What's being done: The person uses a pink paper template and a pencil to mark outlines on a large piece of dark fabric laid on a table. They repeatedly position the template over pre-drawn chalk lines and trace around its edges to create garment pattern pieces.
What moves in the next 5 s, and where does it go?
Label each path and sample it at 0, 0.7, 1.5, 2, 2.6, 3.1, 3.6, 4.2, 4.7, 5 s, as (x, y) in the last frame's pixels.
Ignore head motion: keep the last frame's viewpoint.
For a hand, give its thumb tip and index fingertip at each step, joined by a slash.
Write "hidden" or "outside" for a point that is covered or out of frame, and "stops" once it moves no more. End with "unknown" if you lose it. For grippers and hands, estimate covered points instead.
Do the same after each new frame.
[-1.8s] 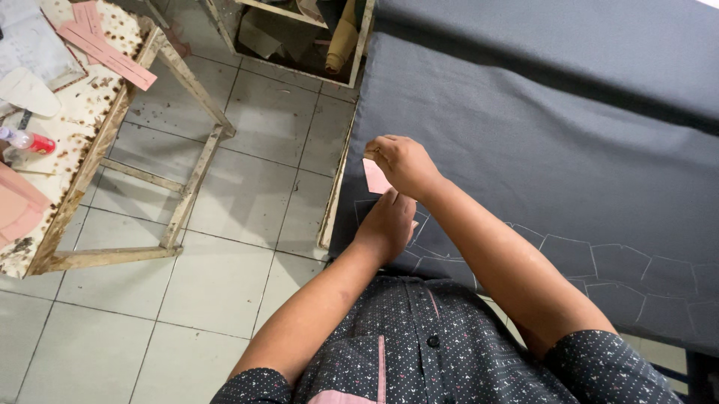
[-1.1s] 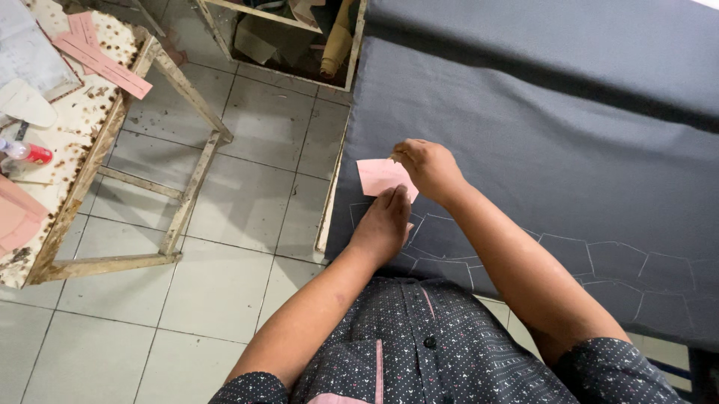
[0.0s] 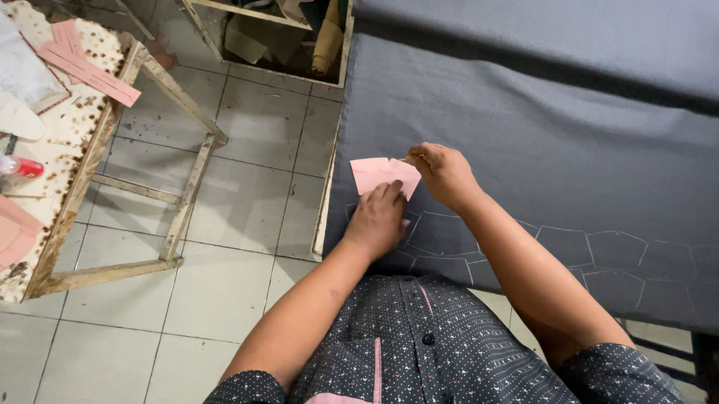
pink paper template: (384, 174) (395, 184) (399, 179) (394, 182) (434, 194) (418, 189) stops
short yellow pencil: (411, 157) (426, 184) (390, 198) (434, 191) (478, 189) (457, 186) (455, 194) stops
left hand: (405, 224)/(404, 198) (401, 161)/(403, 177) (397, 150)/(406, 178) (380, 204)/(381, 167) (403, 212)/(405, 195) (385, 203)/(382, 196) stops
right hand: (412, 159)/(411, 155) (432, 187)/(430, 181) (395, 204)/(391, 195) (434, 186)/(427, 190) (457, 197)/(464, 184) (441, 195)/(448, 185) (444, 203)/(446, 186) stops

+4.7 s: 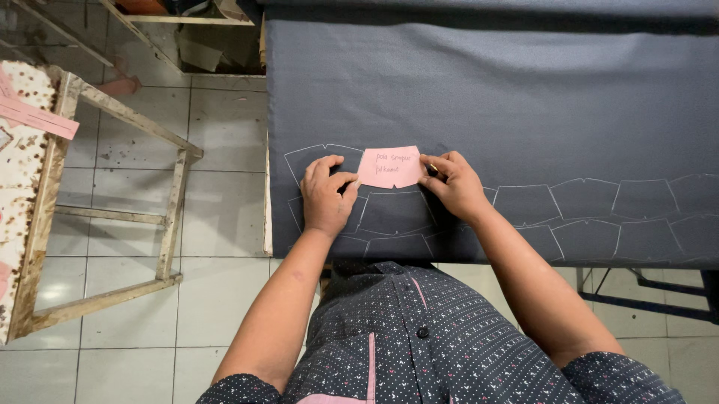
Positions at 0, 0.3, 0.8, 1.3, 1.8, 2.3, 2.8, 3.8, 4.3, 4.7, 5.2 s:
pink paper template: (391, 167) (391, 166) (392, 166) (394, 164) (375, 178) (387, 166) (400, 165) (414, 172) (413, 168) stops
short yellow pencil: (433, 167) (434, 166) (434, 166) (448, 138) (369, 167) (381, 143) (421, 142) (444, 181) (414, 191) (408, 191) (391, 190)
left hand: (358, 184)/(355, 180) (360, 185)/(355, 184) (359, 184)/(356, 181) (411, 210)/(405, 178) (418, 212)/(412, 184) (419, 214)/(411, 180) (417, 215)/(417, 182) (415, 160)/(404, 169) (414, 157)/(405, 169) (414, 155)/(404, 180) (405, 141)/(411, 167)
right hand: (421, 181)/(423, 158) (424, 180)/(424, 158) (423, 181)/(423, 158) (447, 118)/(442, 121) (366, 161)/(369, 162) (376, 139)/(381, 137) (418, 141)/(420, 138) (446, 181)/(451, 176) (415, 195)/(417, 189) (411, 194)/(413, 188) (397, 194)/(393, 187)

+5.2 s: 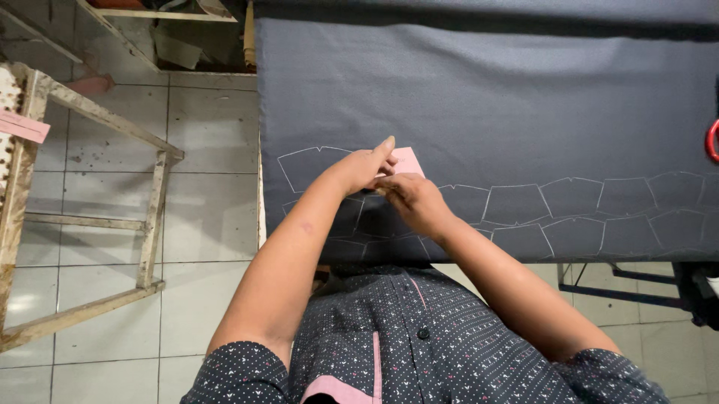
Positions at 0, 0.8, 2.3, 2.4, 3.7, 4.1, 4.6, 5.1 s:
pink paper template: (402, 163) (386, 173) (394, 164) (393, 164) (392, 159) (378, 165) (388, 162) (400, 156)
short yellow pencil: (379, 189) (436, 173) (437, 143) (436, 143) (414, 135) (381, 171) (371, 139) (407, 133)
left hand: (391, 139)/(397, 164) (380, 172)/(370, 161) (350, 175)/(357, 158) (349, 177)/(356, 159) (435, 203)/(415, 168) (442, 207)/(418, 163) (443, 207)/(422, 165) (442, 206)/(422, 168)
right hand: (384, 193)/(380, 185) (442, 168)/(432, 168) (421, 156)/(429, 152) (421, 157)/(429, 153) (411, 136)/(412, 130) (378, 167)/(382, 167) (372, 140)/(371, 141) (407, 134)/(404, 132)

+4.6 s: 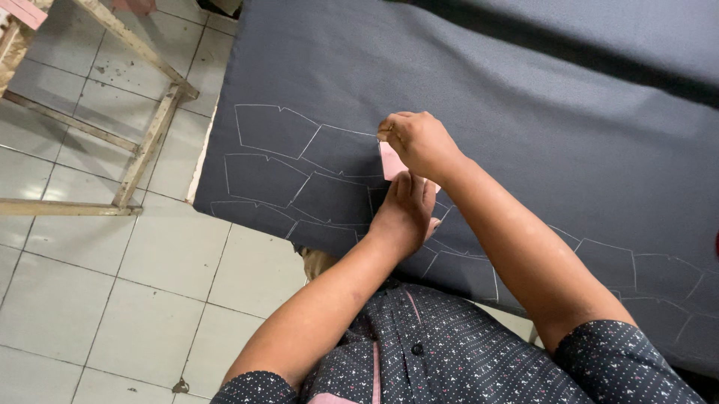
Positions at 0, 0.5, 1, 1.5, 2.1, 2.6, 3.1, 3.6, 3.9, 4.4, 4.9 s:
pink paper template: (394, 162) (409, 159) (410, 161) (408, 161) (415, 164) (422, 169) (419, 169) (433, 171) (430, 173) (455, 176) (448, 172)
short yellow pencil: (383, 132) (421, 137) (431, 147) (434, 142) (464, 161) (445, 193) (436, 195) (406, 193) (449, 192) (506, 182) (493, 180)
left hand: (436, 224)/(427, 175) (435, 223)/(427, 178) (434, 224)/(426, 179) (431, 224)/(424, 179) (428, 194)/(425, 182) (426, 159)/(413, 174) (412, 140)/(406, 164) (419, 143)/(421, 168) (409, 189)/(419, 150) (434, 192)/(433, 184) (412, 179)/(411, 170)
right hand: (383, 134)/(382, 135) (420, 138)/(419, 136) (430, 147)/(427, 145) (432, 144)/(431, 141) (460, 163)/(462, 160) (445, 195)/(445, 189) (434, 199)/(434, 193) (410, 197)/(407, 189) (452, 188)/(443, 189) (485, 185)/(490, 173) (477, 182)/(481, 173)

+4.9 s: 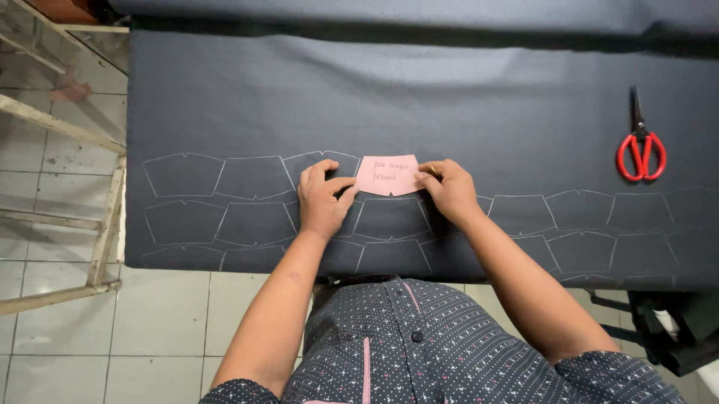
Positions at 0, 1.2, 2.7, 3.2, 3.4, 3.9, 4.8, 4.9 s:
pink paper template: (389, 175) (389, 173) (390, 170) (367, 184) (369, 181) (374, 173) (391, 168) (390, 169)
short yellow pencil: (434, 171) hidden (427, 162) (361, 179) (365, 166) (370, 150) (424, 151) (425, 155)
left hand: (356, 190)/(352, 182) (353, 189)/(352, 183) (398, 207)/(400, 182) (404, 215)/(400, 191) (409, 217)/(402, 190) (407, 220)/(403, 190) (405, 215)/(405, 186) (403, 211)/(405, 187)
right hand: (419, 177)/(421, 167) (426, 187)/(421, 166) (428, 148)/(422, 148) (359, 170)/(360, 170) (359, 170)/(360, 167) (365, 150)/(369, 147) (422, 148)/(424, 146) (424, 155)/(426, 153)

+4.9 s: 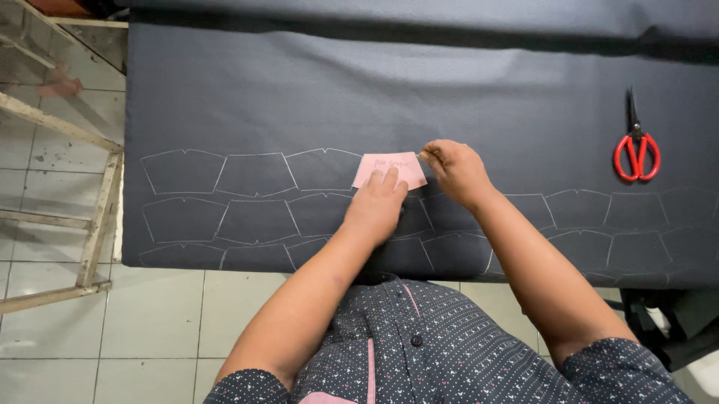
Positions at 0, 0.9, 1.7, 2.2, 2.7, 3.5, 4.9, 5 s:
pink paper template: (389, 168) (404, 173) (405, 171) (408, 168) (389, 174) (419, 168) stops
short yellow pencil: (424, 154) (408, 195) (403, 195) (375, 194) (443, 183) (459, 157) stops
left hand: (401, 210)/(403, 186) (395, 159)/(392, 178) (396, 150)/(392, 175) (391, 140)/(398, 170) (377, 181)/(372, 156) (380, 177)/(383, 157) (398, 184)/(386, 155) (401, 185)/(381, 151)
right hand: (423, 154)/(425, 152) (407, 196)/(409, 191) (403, 197)/(403, 192) (375, 196)/(371, 190) (443, 180)/(435, 177) (442, 172)/(455, 151) (444, 173)/(460, 158) (443, 173)/(460, 157)

